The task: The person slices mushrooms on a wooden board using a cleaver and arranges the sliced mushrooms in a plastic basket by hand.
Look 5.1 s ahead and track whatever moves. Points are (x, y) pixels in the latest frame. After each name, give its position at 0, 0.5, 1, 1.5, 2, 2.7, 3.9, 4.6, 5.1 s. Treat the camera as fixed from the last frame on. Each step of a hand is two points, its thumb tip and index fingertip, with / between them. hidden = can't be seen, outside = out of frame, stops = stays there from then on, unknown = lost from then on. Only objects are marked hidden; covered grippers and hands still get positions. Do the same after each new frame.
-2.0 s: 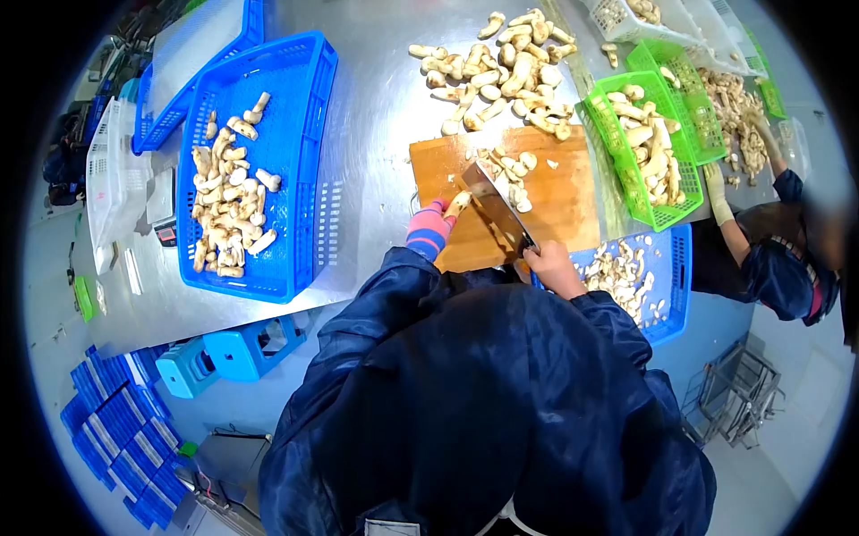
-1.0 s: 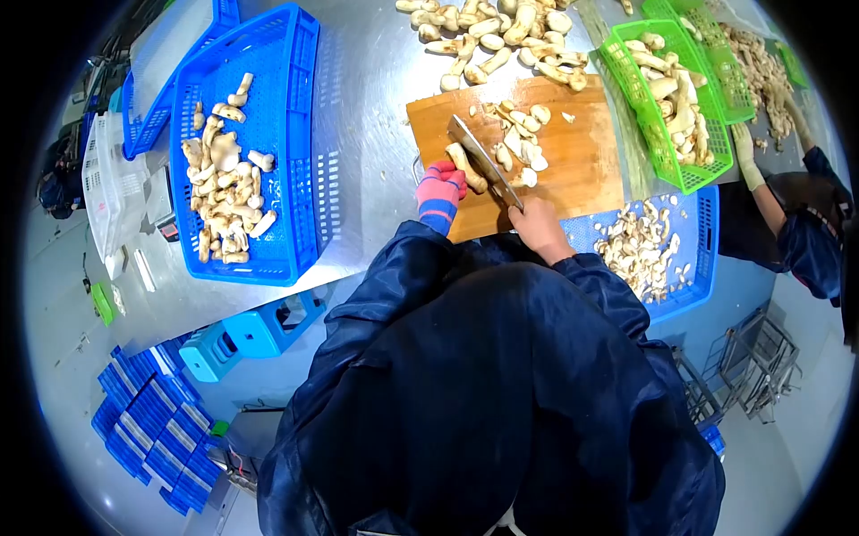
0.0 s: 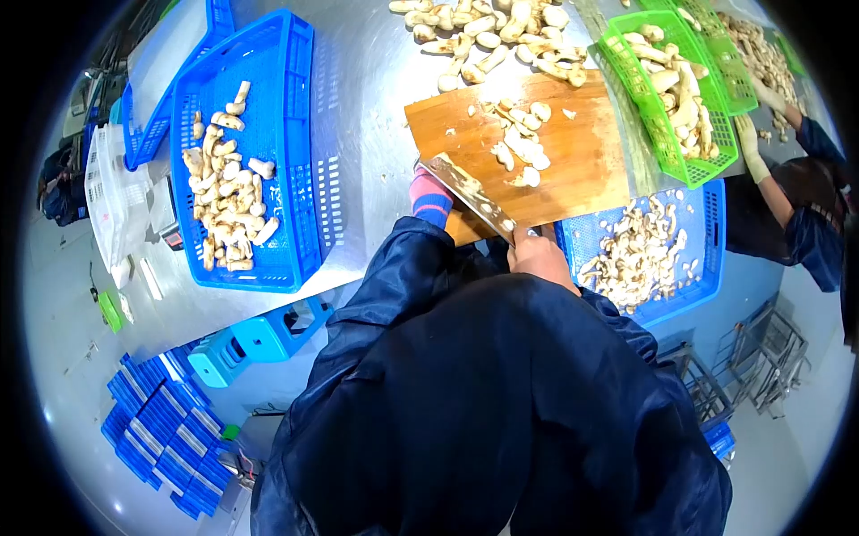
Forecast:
cleaver: (470, 194) (458, 177) (504, 146) (510, 146) (497, 171) (484, 164) (500, 149) (591, 143) (501, 167)
slender mushroom: (452, 72) (452, 72) (452, 72) (466, 114) (463, 168) (460, 161) hidden hidden hidden
long curved mushroom: (485, 66) (485, 66) (485, 66) (485, 66) (485, 66) (485, 66) (485, 66) (486, 71) (467, 176)
left hand: (450, 174)/(443, 165) (451, 168)/(441, 166) (447, 123)/(435, 112) (453, 133)/(448, 122) (460, 184)/(453, 167) (474, 175)/(454, 170) (281, 184)/(255, 183) (478, 79)/(466, 66) (456, 195)/(448, 179)
right hand: (513, 248)/(522, 242) (500, 216)/(503, 217) (530, 197)/(531, 195) (532, 195)/(531, 197) (527, 220)/(533, 225) (518, 216)/(525, 221) (528, 199)/(529, 192) (578, 210)/(574, 219) (539, 222)/(544, 228)

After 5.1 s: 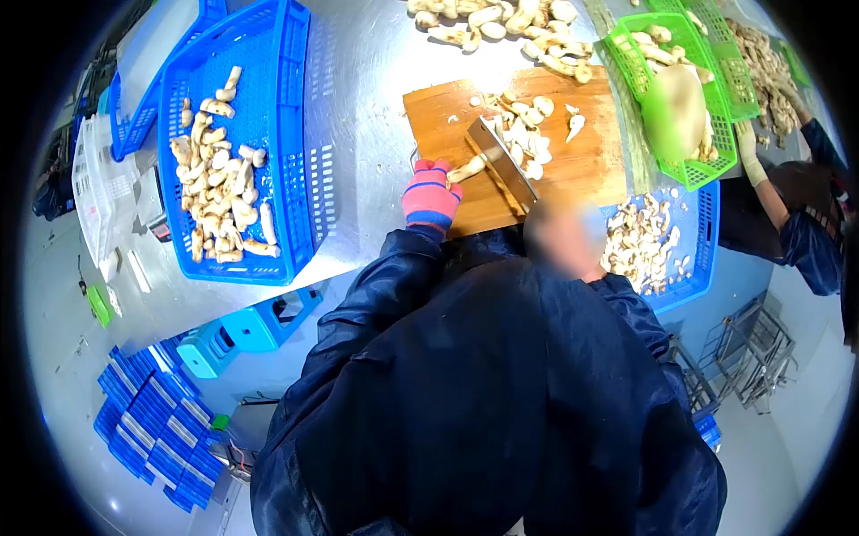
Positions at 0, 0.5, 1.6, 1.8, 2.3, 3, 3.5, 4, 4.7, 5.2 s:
cleaver: (503, 162) (494, 121) (490, 183) (484, 177) (505, 130) (516, 132) (497, 147) (480, 125) (468, 156) (465, 160)
long curved mushroom: (467, 169) (453, 163) (461, 158) (458, 153) (334, 165) hidden hidden hidden hidden hidden
tapered brownish mushroom: (450, 36) (450, 36) (450, 36) (450, 36) (450, 36) (451, 28) (459, 141) (453, 148) (448, 155) (448, 163)
left hand: (454, 188)/(447, 172) (454, 185)/(453, 175) (477, 173)/(461, 160) (484, 174)/(467, 160) (339, 195)/(346, 159) (477, 53)/(469, 35) (444, 168)/(456, 150) (440, 155)/(438, 135) (461, 174)/(439, 153) (455, 179)/(435, 156)
right hand: (541, 220)/(545, 225) (521, 169)/(527, 173) (534, 249)/(536, 234) (522, 226)/(525, 222) (533, 184)/(534, 184) (533, 188)/(531, 183) (536, 198)/(538, 198) (508, 174)/(512, 177) (504, 207)/(508, 210) (506, 207)/(509, 209)

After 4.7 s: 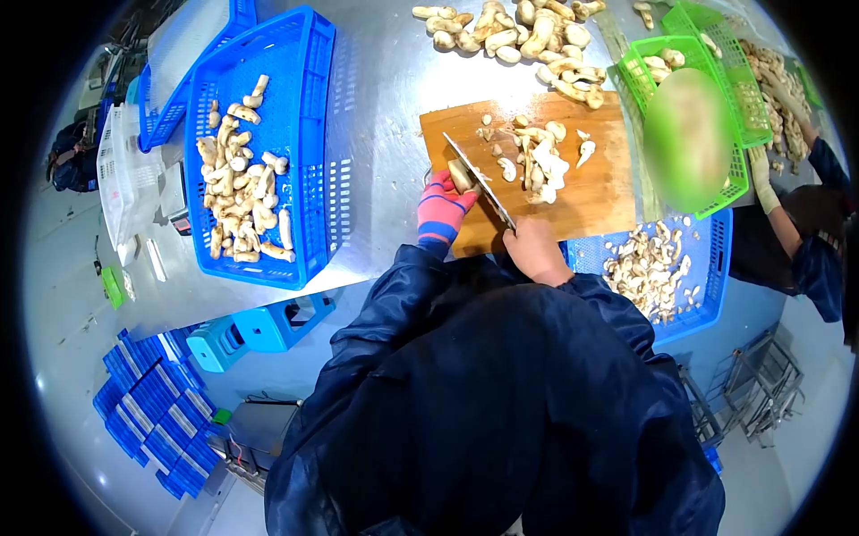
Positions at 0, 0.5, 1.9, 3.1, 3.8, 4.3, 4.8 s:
cleaver: (478, 178) (475, 182) (467, 152) (513, 148) (487, 151) (497, 197) (491, 188)
small pale mushroom: hidden hidden hidden (469, 158) (463, 187) (473, 176) (471, 176)
left hand: (472, 195)/(452, 174) (465, 200)/(448, 176) (468, 185)/(446, 176) (469, 166)/(461, 153) (477, 204)/(454, 190) (487, 191)/(462, 184) (488, 193)/(463, 184)
right hand: (509, 230)/(514, 232) (511, 229)/(515, 232) (501, 200)/(504, 199) (532, 200)/(536, 201) (515, 202)/(520, 206) (527, 249)/(532, 250) (519, 241)/(524, 242)

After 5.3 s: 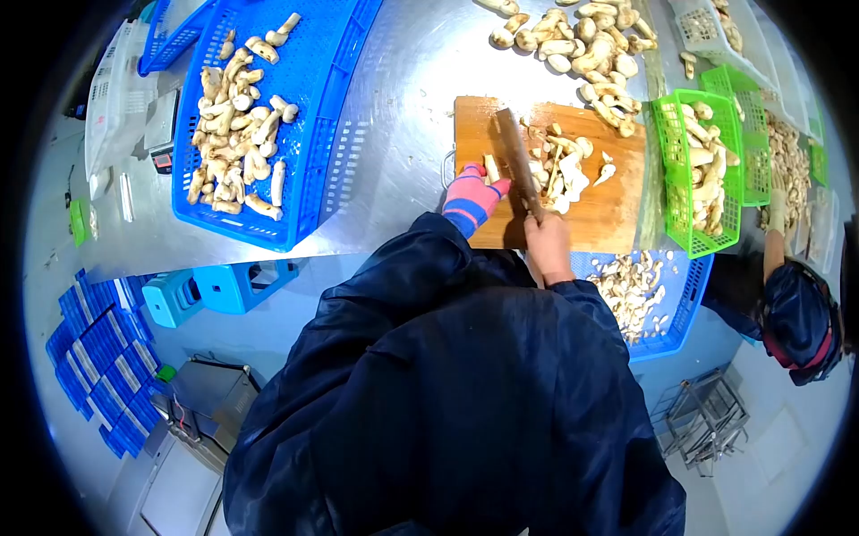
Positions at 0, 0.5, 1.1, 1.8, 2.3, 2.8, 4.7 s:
cleaver: (518, 159) (536, 166) (541, 168) (513, 160) (513, 181) (510, 197) (533, 174)
brown-capped mushroom: (507, 32) (507, 32) (492, 32) (487, 182) (492, 177) (490, 175) (470, 14)
long pale mushroom: (498, 4) (498, 4) (498, 4) (498, 4) (498, 4) hidden (488, 18)
left hand: (505, 186)/(479, 172) (277, 135)/(254, 115) (494, 49)/(485, 30) (483, 206)/(481, 171) (501, 199)/(479, 168) (508, 193)/(484, 173) (494, 23)/(495, 14)
right hand: (531, 216)/(533, 218) (547, 222)/(547, 220) (548, 220)/(548, 217) (531, 215)/(534, 224) (529, 235)/(531, 241) (536, 257)/(539, 256) (545, 227)/(549, 217)

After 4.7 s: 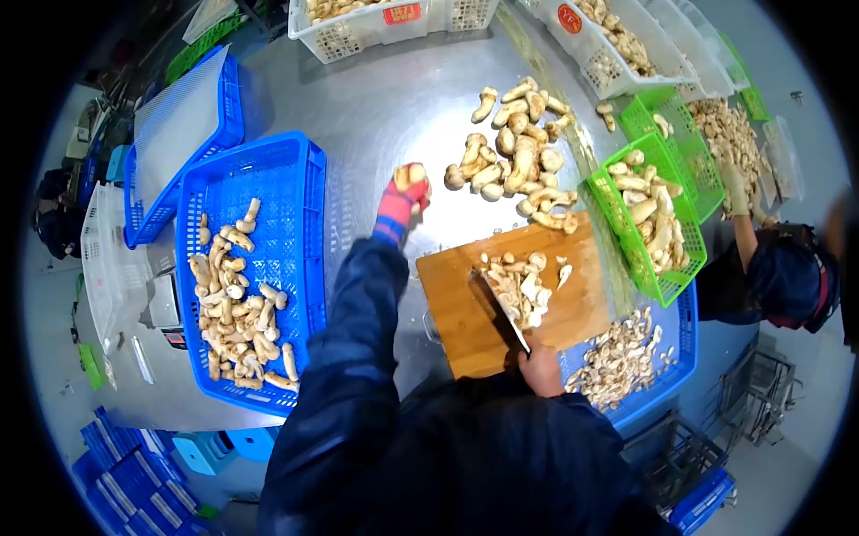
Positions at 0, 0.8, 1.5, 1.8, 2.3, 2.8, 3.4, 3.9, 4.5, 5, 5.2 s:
cleaver: (499, 308) (489, 315) (488, 335) (493, 296) (497, 297) (502, 301) (484, 317) (482, 328) (473, 328) (475, 334) (459, 314)
brown-capped mushroom: (401, 178) (442, 318) (453, 308) (453, 310) hidden hidden hidden hidden hidden hidden hidden
long pale mushroom: (417, 176) (467, 311) (464, 304) (468, 316) hidden hidden hidden hidden hidden hidden hidden
stubby mushroom: (463, 173) (463, 173) (463, 173) (463, 173) (463, 173) (472, 169) (467, 312) (455, 315) (452, 317) stops
left hand: (424, 183)/(422, 170) (461, 325)/(453, 307) (470, 315)/(456, 310) (474, 318)/(453, 312) (271, 323)/(244, 319) (475, 185)/(463, 164) (467, 322)/(459, 305) (465, 329)/(447, 321) (466, 326)/(443, 320) (463, 326)/(443, 317) (457, 332)/(447, 323)
right hand: (523, 350)/(524, 339) (512, 358)/(513, 354) (519, 375)/(522, 372) (520, 342)/(523, 341) (520, 343)/(524, 339) (522, 347)/(522, 341) (508, 363)/(512, 361) (514, 371)/(516, 369) (502, 367)/(505, 362) (505, 375)/(507, 370) (491, 354)/(496, 352)

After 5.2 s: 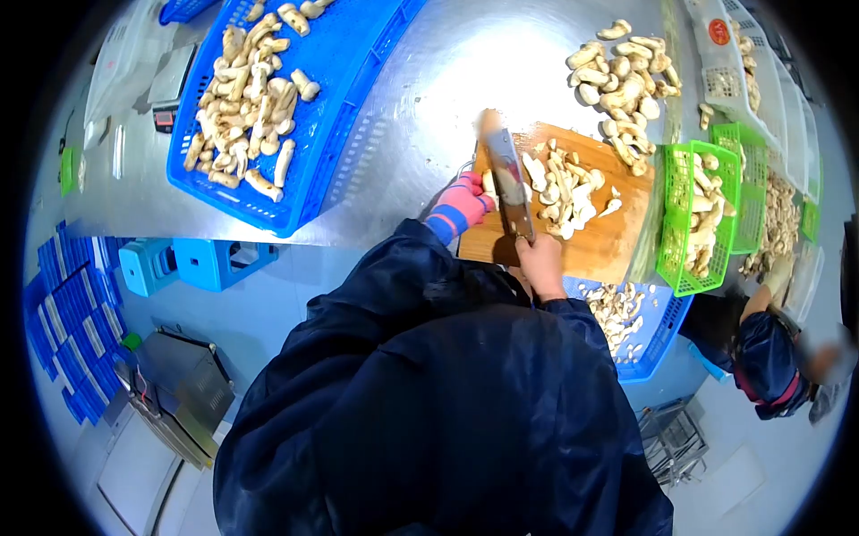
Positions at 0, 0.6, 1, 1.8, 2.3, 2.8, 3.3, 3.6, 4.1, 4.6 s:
cleaver: (507, 181) (609, 224) (597, 227) (535, 207) (529, 189) (536, 221) (535, 210) (522, 191) (543, 196) (551, 193)
stubby mushroom: (489, 184) (568, 101) (576, 98) hidden hidden hidden hidden hidden hidden hidden
thin pale mushroom: hidden hidden hidden (513, 199) (511, 191) (510, 182) (510, 181) (509, 180) (487, 171) hidden
left hand: (493, 199)/(483, 187) (576, 109)/(572, 94) (582, 109)/(580, 91) (487, 218)/(502, 198) (510, 213)/(497, 195) (518, 204)/(498, 191) (523, 204)/(500, 192) (518, 205)/(498, 193) (488, 193)/(471, 173) (513, 48)/(522, 24)
right hand: (521, 237)/(524, 239) (584, 272)/(575, 282) (577, 281)/(571, 290) (547, 261)/(552, 265) (536, 248)/(539, 251) (545, 279)/(545, 275) (544, 274)/(544, 274) (529, 248)/(532, 249) (551, 250)/(550, 247) (549, 252)/(550, 245)

